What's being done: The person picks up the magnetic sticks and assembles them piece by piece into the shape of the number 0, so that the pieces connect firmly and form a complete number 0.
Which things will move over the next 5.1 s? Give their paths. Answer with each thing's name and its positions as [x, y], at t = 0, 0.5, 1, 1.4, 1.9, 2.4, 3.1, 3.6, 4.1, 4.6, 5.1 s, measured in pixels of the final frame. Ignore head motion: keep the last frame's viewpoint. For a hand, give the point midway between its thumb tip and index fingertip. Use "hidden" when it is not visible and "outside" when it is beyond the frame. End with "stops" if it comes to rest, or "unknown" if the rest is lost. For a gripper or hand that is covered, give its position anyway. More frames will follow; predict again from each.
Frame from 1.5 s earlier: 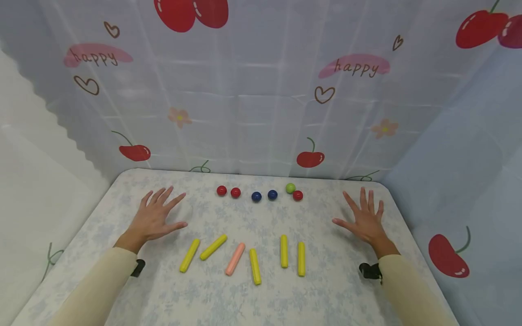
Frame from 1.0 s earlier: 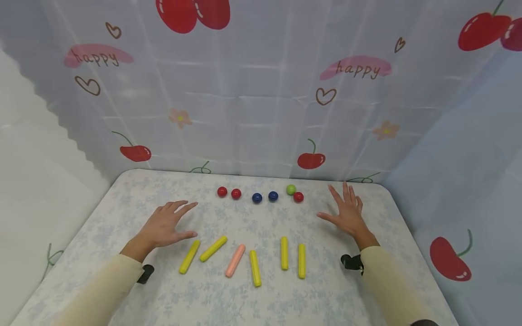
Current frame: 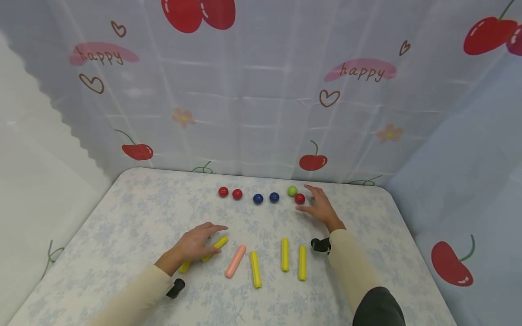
yellow magnetic stick: [215, 249] [215, 248] [216, 247] [218, 242] [242, 219] [254, 211] [260, 207] stops
red magnetic ball: [299, 198] [299, 198] [299, 198] [299, 198] [300, 198] [300, 198] [301, 198] [292, 205] [279, 208] stops
left hand: [226, 241] [226, 246] [224, 245] [225, 241] [247, 220] [259, 212] [264, 207] [265, 206] [264, 206] [265, 207] [254, 197]
right hand: [302, 197] [301, 198] [301, 198] [301, 198] [302, 199] [301, 199] [301, 199] [293, 204] [280, 207] stops

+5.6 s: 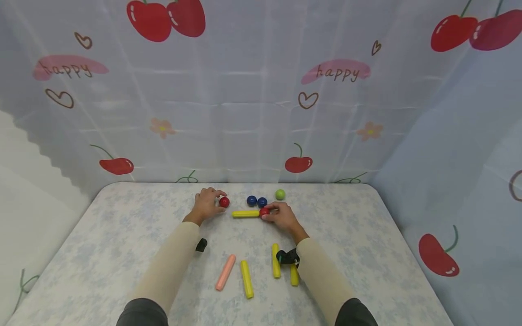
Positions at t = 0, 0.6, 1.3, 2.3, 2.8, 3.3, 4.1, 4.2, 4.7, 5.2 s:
red magnetic ball: [224, 202] [225, 201] [222, 208] [227, 214] stops
red magnetic ball: hidden hidden [219, 221] [224, 247] stops
pink magnetic stick: [225, 273] [225, 273] [225, 273] [225, 273] [225, 273] [225, 273] [219, 259] [215, 251] [211, 232] [219, 233]
left hand: [228, 203] [230, 202] [227, 208] [230, 213] [224, 236] [235, 264] [228, 250] [224, 242] [218, 223] [223, 224]

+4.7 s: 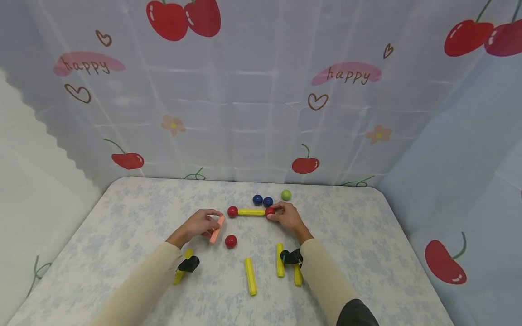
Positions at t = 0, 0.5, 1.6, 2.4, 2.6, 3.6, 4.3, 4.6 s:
pink magnetic stick: [218, 229] [225, 231] [228, 230] stops
left hand: [224, 221] [230, 221] [231, 223] [231, 222] [229, 215] [235, 208] stops
right hand: [271, 213] [271, 212] [271, 213] [271, 213] [271, 212] [272, 210] [233, 251] [229, 254]

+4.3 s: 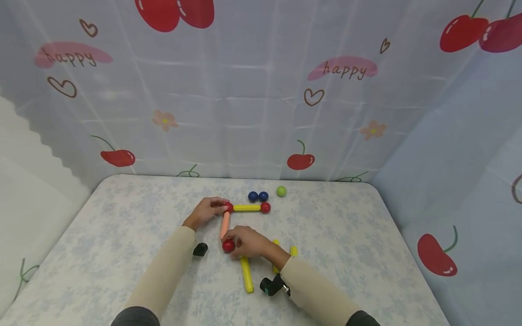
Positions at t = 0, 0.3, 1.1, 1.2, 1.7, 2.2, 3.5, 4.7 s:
yellow magnetic stick: hidden hidden hidden hidden hidden hidden [178, 265] [212, 274]
left hand: [230, 205] [230, 205] [231, 206] [231, 206] [230, 206] [229, 206] [189, 253] [219, 266]
right hand: [228, 250] [224, 252] [222, 248] [222, 248] [233, 234] [264, 207] stops

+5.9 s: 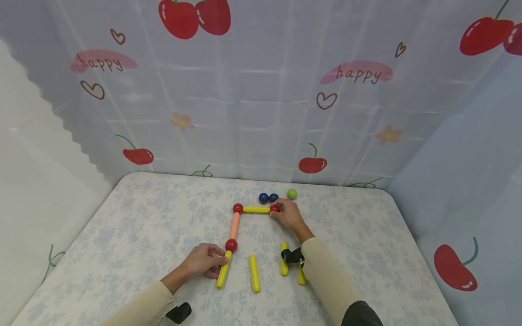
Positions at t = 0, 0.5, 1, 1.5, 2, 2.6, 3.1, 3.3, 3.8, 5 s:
green magnetic ball: [292, 194] [292, 194] [292, 194] [291, 194] [292, 193] [278, 208] [234, 248] [222, 268] [210, 301] [214, 296]
left hand: [229, 258] [234, 243] stops
right hand: [272, 209] [272, 210] [272, 209] [290, 196] [292, 193] [278, 207] [235, 250] [222, 269] [210, 304] [215, 300]

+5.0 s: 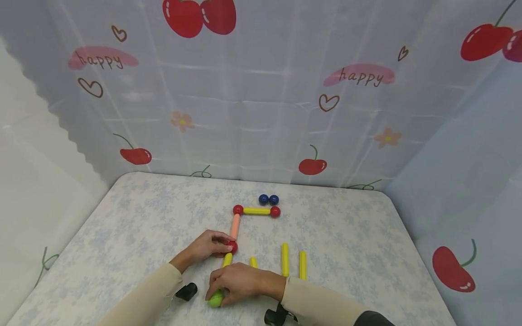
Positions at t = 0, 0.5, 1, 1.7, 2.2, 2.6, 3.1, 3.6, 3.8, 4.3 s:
yellow magnetic stick: [254, 263] [254, 263] [254, 263] [262, 275] [261, 273] [261, 274] [253, 294] [249, 299] stops
right hand: [216, 303] [220, 304] [226, 290] [255, 267] [257, 270] [256, 274] [248, 293] [244, 299] stops

